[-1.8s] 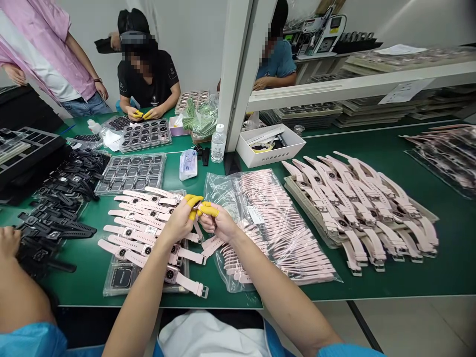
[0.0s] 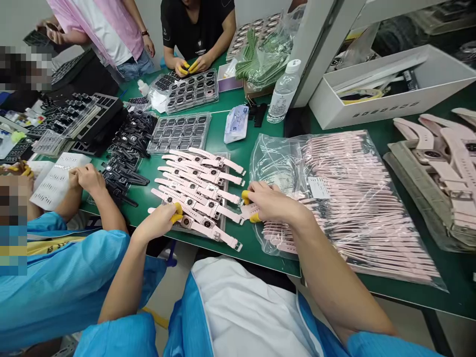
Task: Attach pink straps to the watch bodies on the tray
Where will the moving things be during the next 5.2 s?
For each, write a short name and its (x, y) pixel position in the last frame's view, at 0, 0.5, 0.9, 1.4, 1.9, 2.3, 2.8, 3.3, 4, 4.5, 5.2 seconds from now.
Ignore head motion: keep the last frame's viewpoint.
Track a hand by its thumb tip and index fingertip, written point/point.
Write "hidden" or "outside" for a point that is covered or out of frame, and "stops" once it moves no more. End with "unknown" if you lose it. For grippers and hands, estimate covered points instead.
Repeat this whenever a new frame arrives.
smartwatch with pink straps: (185, 221) (169, 198) stops
pink smartwatch body: hidden hidden hidden (225, 164) (237, 171) (240, 171) (239, 172) (235, 169) (237, 172) stops
pink perforated strap: hidden (248, 203) (257, 188) (241, 173) (247, 182) (247, 182) (248, 182) (255, 191) (240, 195) (241, 193) hidden
left hand: (171, 216)/(176, 219) (168, 219)/(168, 219) (169, 219)/(167, 221) (223, 170)/(226, 160) (230, 176)/(247, 162) (236, 174)/(249, 164) (236, 176)/(245, 168) (239, 173)/(240, 164) (233, 177)/(247, 164) (235, 174)/(247, 163) (238, 177)/(249, 165)
right hand: (257, 216)/(252, 207) (254, 205)/(256, 203) (252, 189)/(264, 187) (243, 168)/(242, 176) (240, 170)/(243, 179) (242, 168)/(244, 177) (242, 167)/(245, 179) (243, 165)/(242, 175) (236, 174)/(240, 181) (240, 172)/(242, 175) (239, 171)/(244, 176)

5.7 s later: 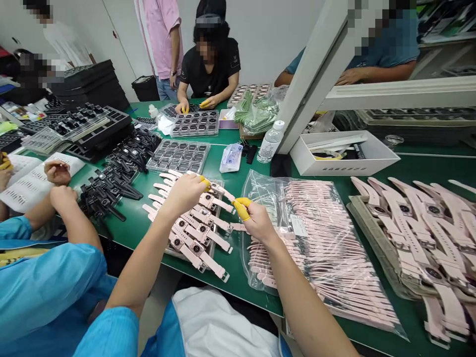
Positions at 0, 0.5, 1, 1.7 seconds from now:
pink smartwatch body: (207, 184) (155, 238) stops
left hand: (201, 188)/(210, 191) (141, 236)/(148, 241) (151, 227)/(148, 228) (162, 253)/(162, 234)
right hand: (233, 206)/(233, 210) (218, 221)/(218, 221) (221, 220)/(220, 218) (220, 219)/(221, 218)

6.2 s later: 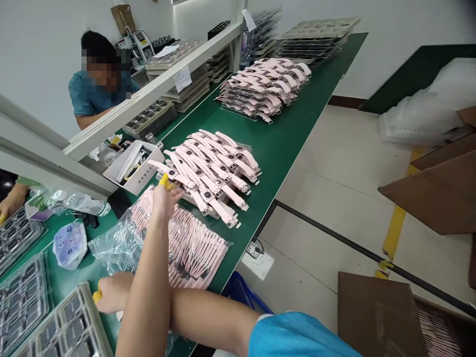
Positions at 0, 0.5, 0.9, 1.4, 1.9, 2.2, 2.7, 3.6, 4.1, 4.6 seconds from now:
pink smartwatch body: hidden hidden hidden hidden (80, 308) (91, 301) (105, 294) (96, 310) (95, 303) (99, 301)
pink perforated strap: hidden hidden hidden (128, 315) (111, 301) (105, 298) (106, 311) (111, 318) (117, 311) (118, 303)
right hand: (89, 311)/(109, 298) (102, 292)/(109, 291) unknown

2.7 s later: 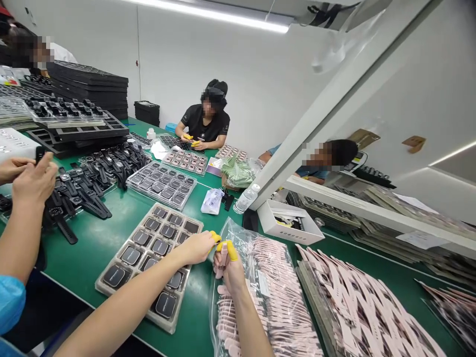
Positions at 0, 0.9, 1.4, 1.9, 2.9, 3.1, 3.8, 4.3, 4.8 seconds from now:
pink smartwatch body: (215, 241) (214, 243) (217, 240) (215, 241) (192, 205) (178, 199) (216, 242) (217, 241) (216, 245)
pink perforated strap: (223, 256) (220, 263) (222, 264) (222, 260) (205, 225) (194, 218) (210, 264) (212, 264) (202, 268)
left hand: (208, 248)/(216, 247) (208, 243)/(222, 243) (212, 240)/(223, 237) (212, 242)/(217, 240) (210, 210)/(192, 205) (195, 199)/(180, 199) (210, 243)/(224, 241) (217, 243)/(226, 240) (214, 245)/(221, 244)
right hand: (225, 243)/(220, 252) (217, 244)/(214, 247) (220, 242)/(219, 245) (215, 245)/(219, 248) (214, 239)/(211, 242) (217, 239)/(211, 237) (218, 244)/(218, 250) (222, 243)/(224, 249) (218, 245)/(220, 251)

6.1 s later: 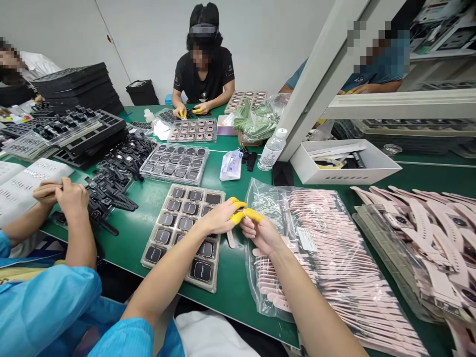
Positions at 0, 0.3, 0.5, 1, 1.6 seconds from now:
pink smartwatch body: (240, 210) (236, 202) (230, 198) (217, 200) (216, 199)
pink buckle strap: (248, 219) (246, 211) (241, 208) (233, 212) (233, 208)
left hand: (240, 214)/(249, 208) (236, 207)/(239, 194) (231, 202)/(232, 189) (207, 199)/(210, 198) (199, 192)/(204, 189)
right hand: (244, 210)/(251, 218) (240, 212)/(244, 218) (239, 218)/(242, 218) (237, 221)/(237, 224) (236, 214)/(238, 208)

